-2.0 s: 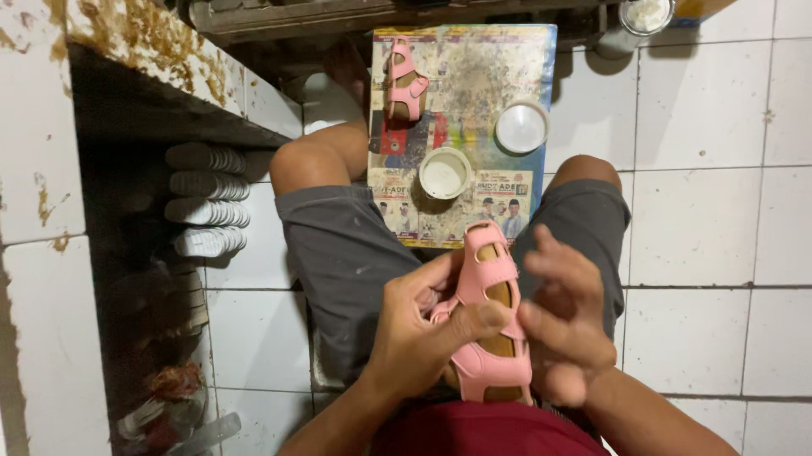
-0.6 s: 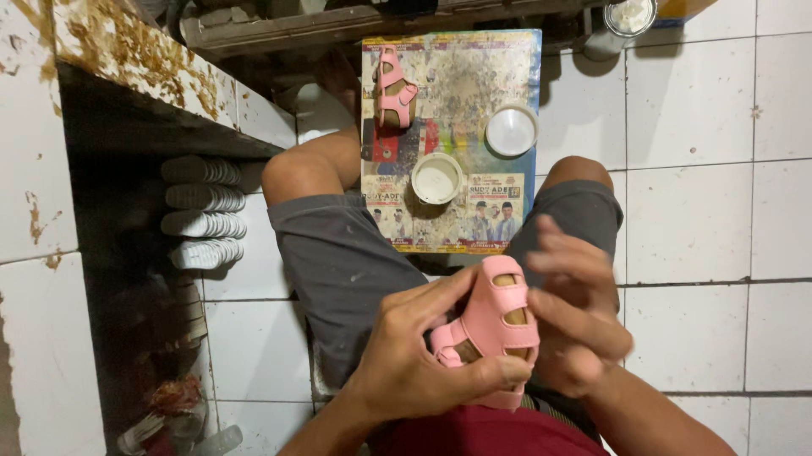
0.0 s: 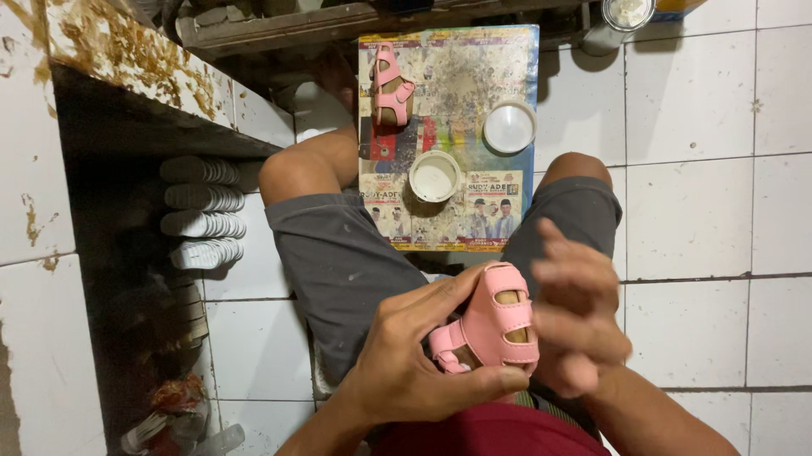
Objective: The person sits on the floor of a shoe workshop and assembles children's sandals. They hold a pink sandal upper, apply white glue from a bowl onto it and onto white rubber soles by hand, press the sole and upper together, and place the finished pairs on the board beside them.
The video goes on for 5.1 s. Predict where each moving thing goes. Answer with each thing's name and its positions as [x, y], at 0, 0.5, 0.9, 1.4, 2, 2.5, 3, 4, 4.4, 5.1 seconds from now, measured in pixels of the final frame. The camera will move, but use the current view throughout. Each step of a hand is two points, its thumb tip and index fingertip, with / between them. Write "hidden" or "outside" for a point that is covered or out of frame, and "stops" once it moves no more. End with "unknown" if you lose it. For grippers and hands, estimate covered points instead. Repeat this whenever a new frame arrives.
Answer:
pink sandal on a shoe last: [492, 323] [495, 321] [504, 322] [509, 331] [468, 306] [368, 284] [427, 267] [404, 241] [531, 162] [564, 106]
pink sandal on a shoe last: [391, 87] [391, 87] [391, 87] [391, 87] [391, 87] [391, 87] [391, 87] [391, 87] [390, 82] [461, 70]
left hand: [523, 382]/[497, 261] [519, 379]/[487, 257] [516, 374]/[492, 257] [482, 357]/[500, 281] [466, 323]/[455, 291] [306, 260]/[382, 234] [393, 216]/[459, 216] [353, 224]/[404, 197] [435, 117]/[367, 69] [472, 107]/[442, 26]
right hand: [588, 371]/[523, 299] [597, 382]/[531, 311] [624, 409]/[540, 324] [610, 396]/[539, 318] [538, 281]/[498, 256] [459, 213]/[464, 195] [455, 331]/[432, 257] [442, 345]/[466, 248] [517, 213]/[590, 161] [543, 134]/[611, 113]

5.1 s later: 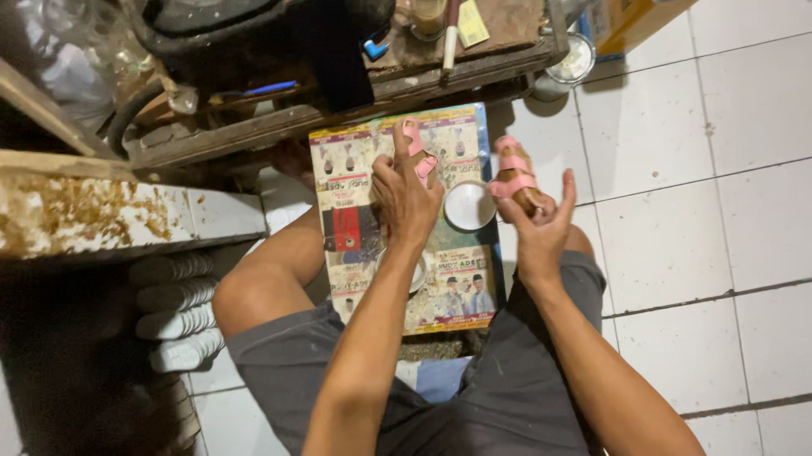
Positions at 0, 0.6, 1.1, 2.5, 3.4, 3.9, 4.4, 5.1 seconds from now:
pink sandal on a shoe last: [520, 181] [467, 140] [460, 148] stops
left hand: [433, 180]/[389, 118] [454, 177]/[396, 130] [444, 253]/[412, 213] [528, 437]/[470, 361] [501, 371]/[459, 289] [516, 366]/[491, 301] [421, 356]/[400, 304] [466, 337]/[468, 313]
right hand: [505, 205]/[569, 174] [447, 168]/[512, 111] [443, 184]/[502, 125] [530, 279]/[496, 200] [487, 236]/[469, 190] [444, 291]/[427, 256] [444, 250]/[428, 224] [497, 190]/[474, 175]

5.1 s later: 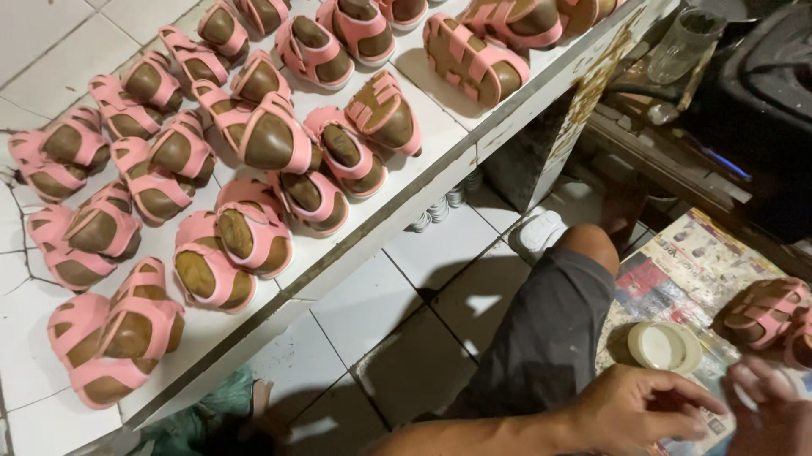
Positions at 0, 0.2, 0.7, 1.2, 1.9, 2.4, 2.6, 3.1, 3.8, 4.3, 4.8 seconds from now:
stack of white rubber soles: [419, 222] [419, 222] [419, 222] [419, 222] [419, 213] [406, 233] [443, 239] [585, 300] [591, 297] [613, 296] [609, 300]
left hand: [698, 435]/[713, 425] [688, 425]/[700, 428] [500, 265]/[499, 289] [414, 228]/[418, 238] [392, 189]/[393, 193] [392, 232]/[402, 229] [426, 247]/[444, 241] [580, 301]/[591, 293] [589, 329]/[597, 280] [625, 330]/[617, 327] [531, 302]/[539, 282]
right hand: [787, 393]/[772, 363] [714, 410]/[742, 374] [682, 409]/[714, 395] outside outside outside outside [598, 363]/[665, 327] [624, 370]/[661, 342] [679, 391]/[724, 371] [622, 354]/[659, 316]

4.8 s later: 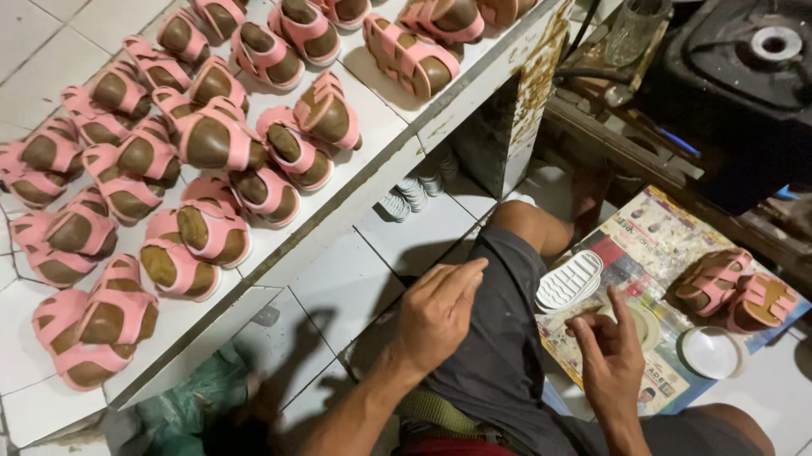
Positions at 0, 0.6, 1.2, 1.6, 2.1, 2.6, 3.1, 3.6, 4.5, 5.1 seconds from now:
pink sandal on a shoe last: [441, 16] [441, 16] [424, 8] outside [545, 300] [553, 341] [532, 305] [540, 314] [512, 277] [485, 16]
left hand: [478, 279]/[483, 260] [448, 136]/[452, 102] [460, 38]/outside [386, 68]/[352, 4] [506, 257]/[576, 263] [536, 288]/[579, 309] [521, 275]/[553, 274] [510, 262]/[570, 275] [473, 238]/[531, 231] [566, 273]/[558, 268]
right hand: [580, 327]/[614, 289] [616, 366]/[651, 340] [623, 363]/[659, 339] [633, 365]/[672, 340] [584, 364]/[657, 297] [554, 389]/[572, 290] [556, 402]/[551, 331] [607, 376]/[577, 292] [524, 391]/[584, 315] [492, 83]/outside

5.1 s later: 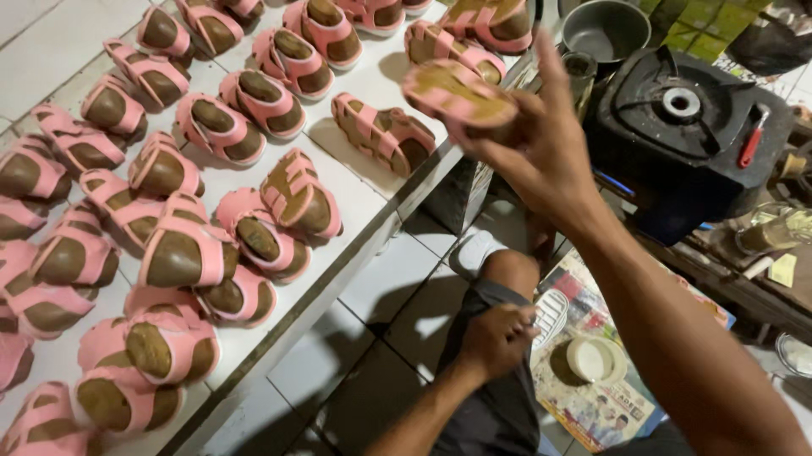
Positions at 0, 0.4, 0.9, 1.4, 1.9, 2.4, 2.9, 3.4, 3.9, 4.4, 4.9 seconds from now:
pink sandal on a shoe last: [459, 96] [413, 86] [410, 88] [410, 88] hidden hidden hidden hidden hidden hidden hidden
single white rubber sole: hidden hidden hidden hidden hidden [526, 324] [573, 366] [609, 451] [642, 387] [671, 389] [505, 360]
left hand: [543, 320]/[533, 313] [538, 316]/[534, 308] [531, 311]/[529, 304] [506, 306]/[505, 293] [521, 341]/[532, 298] [529, 328]/[530, 317] [571, 382]/[580, 355] outside/[619, 434] [636, 416]/[635, 375] [615, 392]/[624, 358] [511, 346]/[521, 328]
right hand: [467, 154]/[543, 40] [426, 128]/[437, 7] [674, 255]/[668, 187] outside/[638, 419] [575, 413]/[595, 383] [564, 378]/[586, 351] [597, 407]/[608, 396] outside/[642, 438] outside/[639, 436] outside/[587, 411] [567, 387]/[584, 365]

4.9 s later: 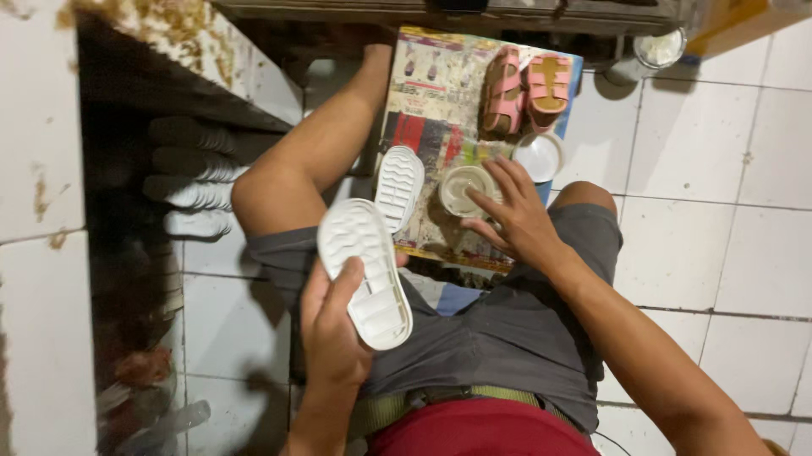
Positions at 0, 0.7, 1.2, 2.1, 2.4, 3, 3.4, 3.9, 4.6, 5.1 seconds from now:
single white rubber sole: [365, 274] [459, 297] [455, 257] [381, 226] [416, 250] [409, 243] [394, 211] [435, 263] [433, 284] [419, 174]
left hand: [359, 259]/[368, 225] [464, 329]/[468, 257] [461, 303]/[455, 225] [407, 269]/[372, 208] [381, 250]/[406, 207] [380, 233]/[405, 196] [352, 211]/[391, 177] [402, 287]/[410, 222] [396, 289]/[419, 246] [389, 142]/[434, 133]
right hand: [467, 226]/[473, 196] [539, 412]/[491, 299] [503, 360]/[488, 283] [453, 377]/[433, 304] [414, 365]/[410, 266] [412, 359]/[409, 262] [410, 360]/[402, 268] [450, 332]/[456, 234] [427, 334]/[417, 255] [471, 283]/[476, 232]

